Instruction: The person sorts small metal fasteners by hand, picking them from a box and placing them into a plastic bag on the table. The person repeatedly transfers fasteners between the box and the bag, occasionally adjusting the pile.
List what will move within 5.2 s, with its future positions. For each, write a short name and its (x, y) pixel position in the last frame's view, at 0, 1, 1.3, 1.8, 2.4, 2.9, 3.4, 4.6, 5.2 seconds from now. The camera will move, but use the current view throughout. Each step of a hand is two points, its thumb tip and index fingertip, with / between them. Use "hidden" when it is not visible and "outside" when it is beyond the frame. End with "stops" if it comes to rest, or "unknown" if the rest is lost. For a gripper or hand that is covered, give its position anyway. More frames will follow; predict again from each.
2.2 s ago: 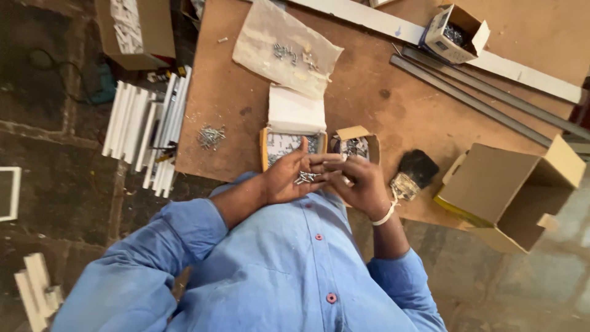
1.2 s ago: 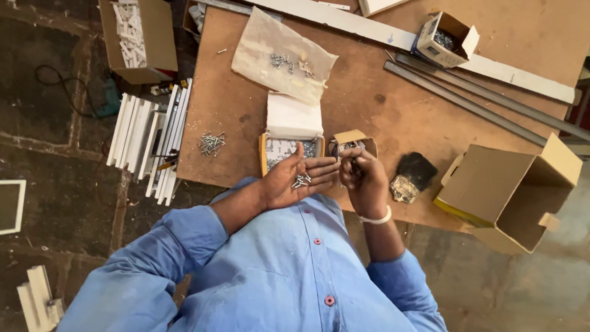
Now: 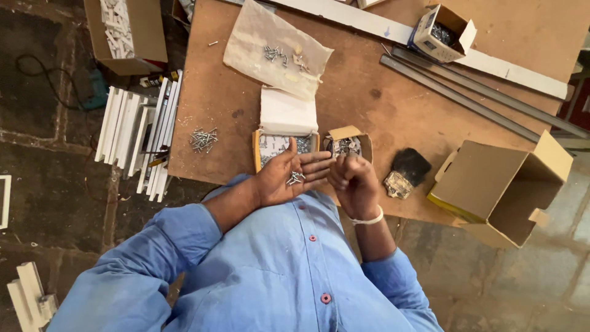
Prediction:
small bunch of silver screws: (295, 178) (296, 177) (295, 175) (295, 176) (295, 170) (300, 173) (301, 172) (353, 164) hidden
right hand: (349, 165)/(331, 170) (345, 166)/(334, 164) (307, 182)/(307, 173) (359, 169)/(364, 159) (333, 179)/(337, 174) (303, 189)/(297, 176) (355, 169)/(358, 162) (364, 147)/(339, 145) (309, 176)/(313, 172)

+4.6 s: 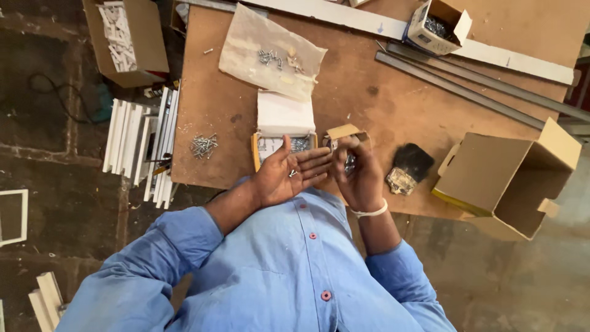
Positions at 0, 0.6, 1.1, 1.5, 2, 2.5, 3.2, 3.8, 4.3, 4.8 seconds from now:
small bunch of silver screws: (349, 162) hidden hidden hidden hidden hidden (341, 94) (277, 52) stops
left hand: (285, 135)/(327, 152) (288, 135)/(327, 150) (280, 129)/(314, 139) (271, 122)/(307, 129) (269, 123)/(304, 130) (280, 111)/(291, 120) (244, 99)/(243, 78) (250, 147)/(248, 135) (271, 158)/(256, 136) (276, 157)/(264, 138)
right hand: (360, 145)/(335, 144) (308, 177)/(312, 172) (342, 112)/(341, 113) (333, 123)/(334, 122) (344, 101)/(349, 99) (334, 102)/(338, 94) (343, 76)/(333, 77) (306, 45)/(297, 30) (301, 151)/(298, 144) (289, 168)/(279, 155)

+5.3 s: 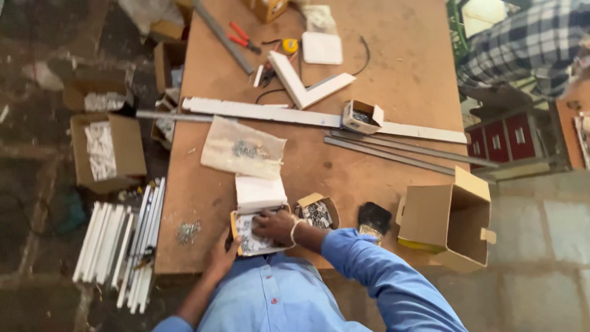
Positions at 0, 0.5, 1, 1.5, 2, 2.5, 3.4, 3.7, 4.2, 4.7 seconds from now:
handful of silver screws: hidden hidden (254, 233) (257, 233) (269, 240) (269, 247) (271, 247) (278, 240) stops
left hand: (241, 235)/(233, 223) (234, 230)/(222, 215) (242, 204)/(263, 209) (254, 210)/(279, 208) (260, 212)/(291, 211) (262, 215)/(293, 219) (263, 218)/(294, 223) (271, 211)/(301, 216) (271, 207)/(303, 213) (266, 209)/(298, 212)
right hand: (269, 240)/(258, 234) (267, 239)/(260, 231) (259, 240)/(253, 231) (280, 232)/(269, 224) (296, 222)/(293, 213) (292, 231)/(292, 225) (320, 232)/(316, 228) (337, 222)/(328, 210) (308, 241)/(301, 235) (304, 239)/(297, 230)

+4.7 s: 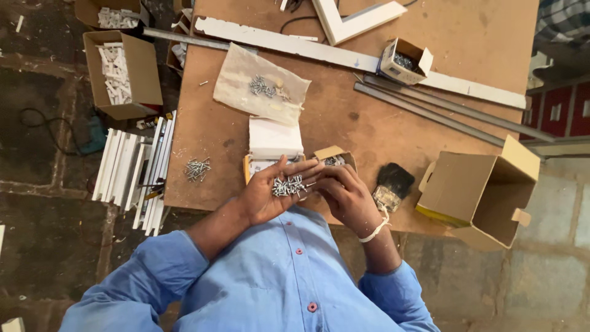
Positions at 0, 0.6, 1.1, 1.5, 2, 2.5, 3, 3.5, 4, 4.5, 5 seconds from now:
handful of silver screws: (289, 186) (290, 187) (291, 191) (291, 194) (293, 196) (296, 198) (295, 198) (293, 198) (294, 200) stops
left hand: (283, 153)/(317, 162) (284, 155)/(318, 164) (286, 159)/(319, 168) (287, 164)/(317, 172) (288, 164)/(321, 174) (293, 165)/(325, 175) (293, 165)/(324, 176) (292, 166)/(323, 177) (292, 166)/(325, 180) (291, 167)/(324, 180) (297, 168)/(327, 180)
right hand: (320, 191)/(313, 181) (349, 182)/(344, 171) (335, 180)/(332, 181) (308, 190)/(310, 183) (322, 193)/(322, 185) (322, 198)/(319, 185) (351, 190)/(352, 183) (318, 209)/(312, 201) (349, 196)/(349, 186) (337, 186)/(338, 186) (315, 201)/(313, 195)

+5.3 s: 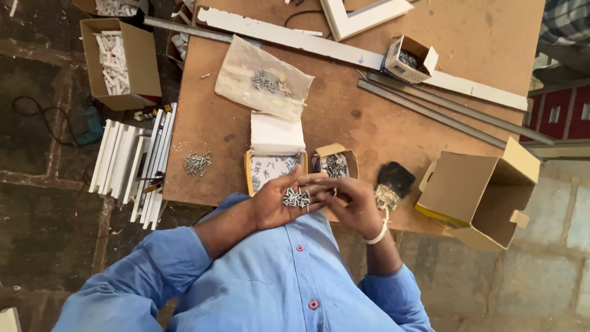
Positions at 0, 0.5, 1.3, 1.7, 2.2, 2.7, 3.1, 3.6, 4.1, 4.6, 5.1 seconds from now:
right hand: (323, 194)/(321, 186) (328, 195)/(324, 189) (323, 204)/(326, 193) (318, 201)/(320, 197) (310, 199)/(311, 193) (342, 192)/(334, 193) (322, 196)/(320, 190) (303, 203)/(305, 195) (315, 199)/(315, 199) (306, 204)/(312, 198) (348, 183)/(337, 194)

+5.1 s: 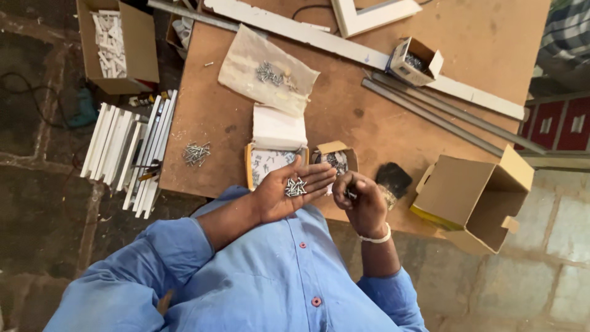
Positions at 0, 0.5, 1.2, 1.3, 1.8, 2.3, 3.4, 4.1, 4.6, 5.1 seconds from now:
few silver screws: (351, 194) hidden hidden hidden hidden hidden hidden (343, 185) (344, 188) (368, 180)
right hand: (351, 182)/(339, 192) (313, 191)/(315, 186) (303, 196)/(307, 185) (302, 196)/(306, 185) (322, 195)/(324, 186) (321, 195)/(322, 180) (306, 194)/(303, 180) (388, 168)/(334, 158) (397, 174)/(339, 156) (415, 172)/(370, 148)

